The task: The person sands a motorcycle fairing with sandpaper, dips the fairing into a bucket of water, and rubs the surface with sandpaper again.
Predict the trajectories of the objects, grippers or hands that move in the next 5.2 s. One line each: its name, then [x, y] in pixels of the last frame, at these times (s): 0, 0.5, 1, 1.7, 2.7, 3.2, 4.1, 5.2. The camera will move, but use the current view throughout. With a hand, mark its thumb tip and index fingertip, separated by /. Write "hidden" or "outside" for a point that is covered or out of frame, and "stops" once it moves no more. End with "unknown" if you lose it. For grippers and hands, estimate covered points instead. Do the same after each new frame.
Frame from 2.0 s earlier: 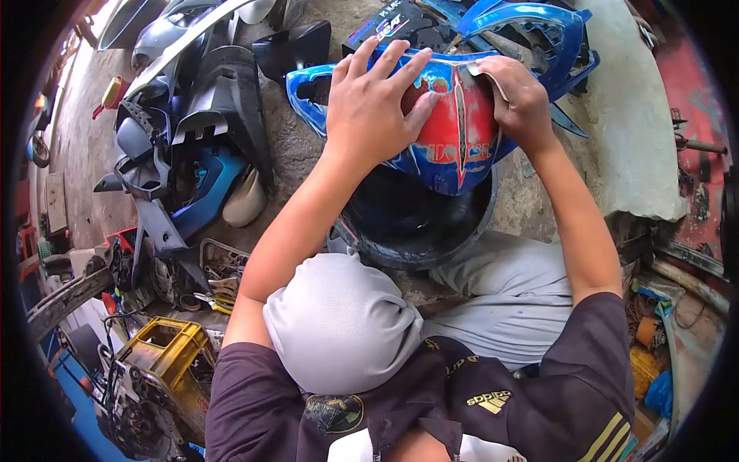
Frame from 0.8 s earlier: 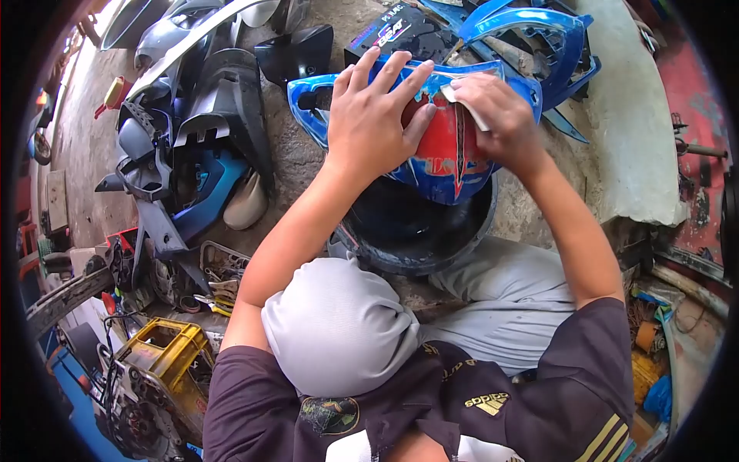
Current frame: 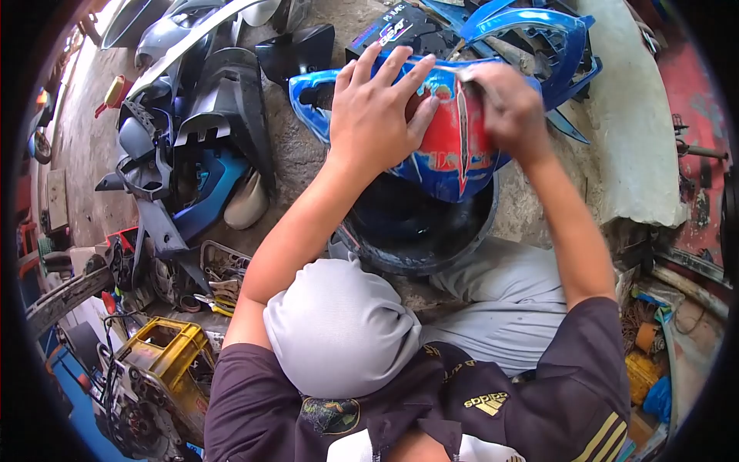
blue and red motorcycle fairing: [446, 125] [446, 130] [445, 132] [446, 133] [449, 131] [453, 131] [459, 130] [456, 165]
piece of sandpaper: [469, 77] [450, 89] [456, 97] [460, 101] [474, 87] [499, 82] [526, 98] [544, 175]
right hand: [484, 90]/[471, 72] [465, 100]/[454, 85] [474, 96]/[461, 81] [469, 100]/[457, 91] [492, 99]/[481, 83] [506, 93]/[497, 75] [538, 101]/[527, 89] [544, 150]/[529, 136]

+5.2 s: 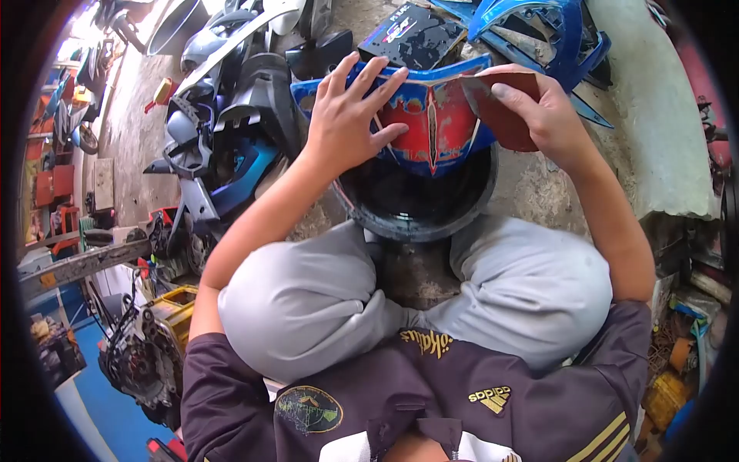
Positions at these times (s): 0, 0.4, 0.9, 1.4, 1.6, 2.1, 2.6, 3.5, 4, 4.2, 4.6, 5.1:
blue and red motorcycle fairing: [427, 120] [426, 129] [429, 127] [432, 123] [430, 105] [425, 96] [424, 94] [422, 97] [426, 97] [426, 115] [386, 96] [321, 65]
piece of sandpaper: [503, 111] [481, 190] [492, 197] [504, 147] [499, 116] [449, 66] [449, 62] [430, 80] [434, 82] [481, 60] [506, 75] [460, 56]
left hand: [397, 127]/[406, 72] [395, 142]/[405, 84] [398, 148]/[402, 85] [412, 143]/[411, 73] [417, 116]/[407, 44] [424, 111]/[405, 39] [422, 116]/[403, 43] [420, 113]/[402, 41] [421, 120]/[400, 45] [419, 143]/[407, 66] [378, 122]/[337, 44] [306, 66]/[247, 38]
right hand: [495, 85]/[479, 76] [505, 198]/[482, 192] [509, 212]/[489, 204] [505, 136]/[490, 127] [501, 97]/[485, 89] [466, 78]/[448, 63] [457, 71]/[450, 59] [445, 84]/[429, 70] [451, 88]/[434, 68] [483, 47]/[472, 38] [525, 58]/[511, 37] [459, 42]/[462, 35]

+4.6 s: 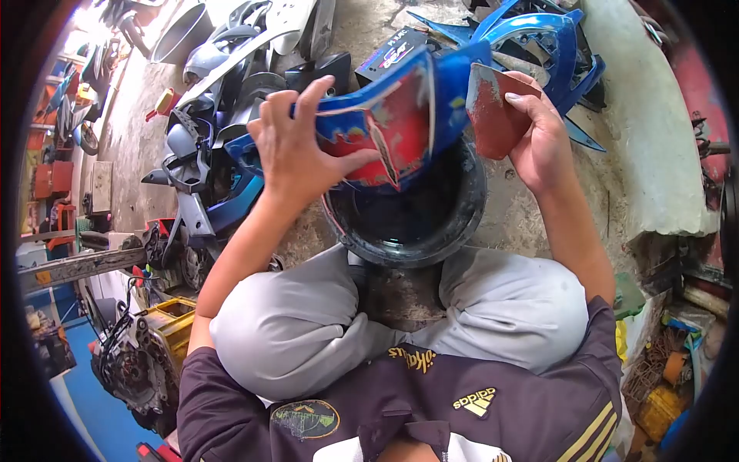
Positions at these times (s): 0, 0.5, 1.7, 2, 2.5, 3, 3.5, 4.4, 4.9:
blue and red motorcycle fairing: [376, 132] [316, 96] [270, 133] [288, 188] [286, 197] [226, 168] [353, 157] [392, 150] [387, 136]
piece of sandpaper: [494, 111] [457, 92] [419, 87] stops
left hand: [369, 156]/[332, 79] [302, 97]/[247, 66] [254, 132]/[205, 126] [279, 169]/[239, 153] [275, 186]/[262, 180] [187, 161]/[180, 155] [347, 118]/[325, 102] [407, 155]/[428, 134] [399, 200]/[407, 189]
right hand: [513, 94]/[501, 72] [453, 71]/[456, 63] [410, 87]/[413, 74] [389, 166]/[390, 148] [406, 184]/[410, 183] [417, 172]/[420, 177] [443, 164]/[438, 168] [452, 153]/[439, 159] [437, 159]/[430, 167]

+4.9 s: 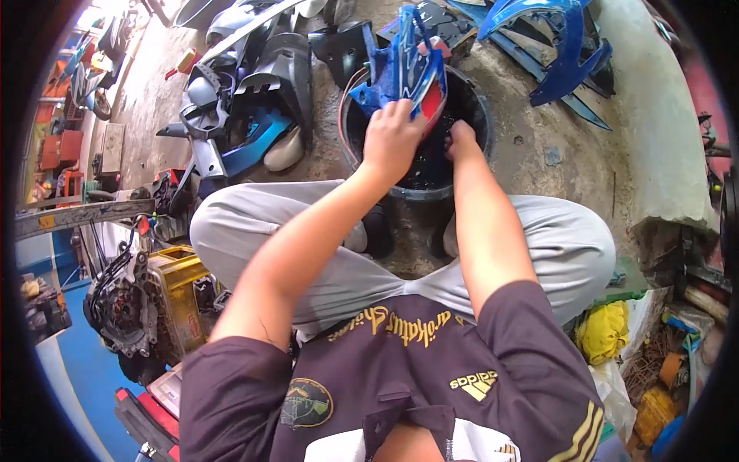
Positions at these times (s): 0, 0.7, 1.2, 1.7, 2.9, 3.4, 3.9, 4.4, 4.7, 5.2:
blue and red motorcycle fairing: [404, 74] [407, 82] [419, 85] [426, 85] [428, 90] [426, 89] [430, 85] [428, 88] [430, 87] [429, 82]
left hand: [412, 133]/[420, 122] [412, 129]/[381, 100] [408, 128]/[385, 93] [403, 126]/[388, 89] [405, 127]/[391, 91] [401, 129]/[389, 92] [405, 126]/[391, 90] [407, 126]/[391, 90] [404, 124]/[390, 88] [406, 116]/[392, 92]
right hand: [449, 116]/[442, 124] [461, 87]/[448, 90] [452, 133]/[443, 130] [468, 90]/[455, 89] [465, 115]/[459, 115] [446, 132]/[440, 129] [471, 100]/[457, 100] [456, 126]/[451, 127] [447, 137]/[443, 138] [457, 109]/[443, 110]

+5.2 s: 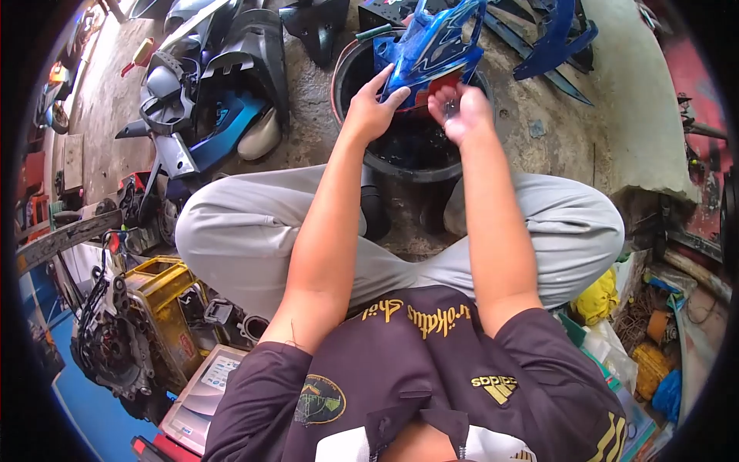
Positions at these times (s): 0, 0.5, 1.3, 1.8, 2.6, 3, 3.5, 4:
right hand: [457, 84]/[442, 85] [439, 96]/[427, 104] [469, 87]/[456, 89] [450, 106]/[443, 107] [471, 83]/[461, 81] [480, 72]/[471, 74] [408, 124]/[404, 128] [457, 67]/[445, 68]

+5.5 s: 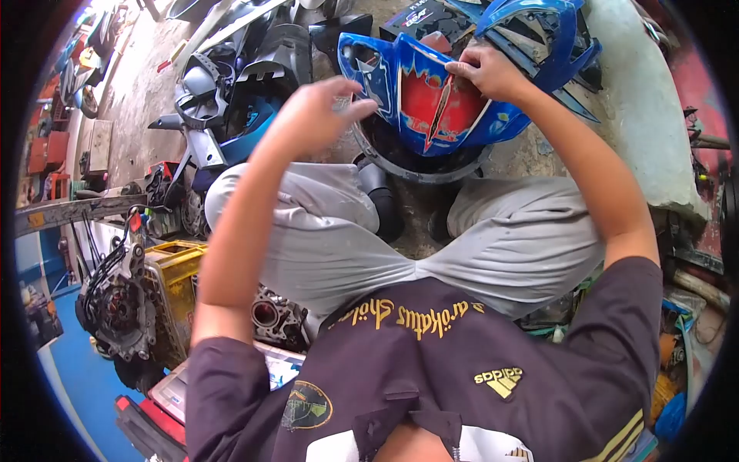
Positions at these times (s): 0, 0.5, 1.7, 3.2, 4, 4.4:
blue and red motorcycle fairing: [439, 102] [434, 110] [442, 77] [434, 94] [432, 78] [432, 77]
piece of sandpaper: [435, 43] [435, 43] [435, 43] [497, 15] [474, 55] [472, 52]
left hand: [369, 109]/[356, 86] [409, 75]/[413, 34] [435, 79]/[426, 41] [428, 55]/[407, 55] [416, 49]/[415, 37] [414, 51]/[412, 35]
right hand: [446, 66]/[459, 72] [448, 79]/[449, 70] [455, 49]/[455, 46] [515, 13]/[515, 2] [465, 55]/[472, 45] [470, 69]/[470, 44]

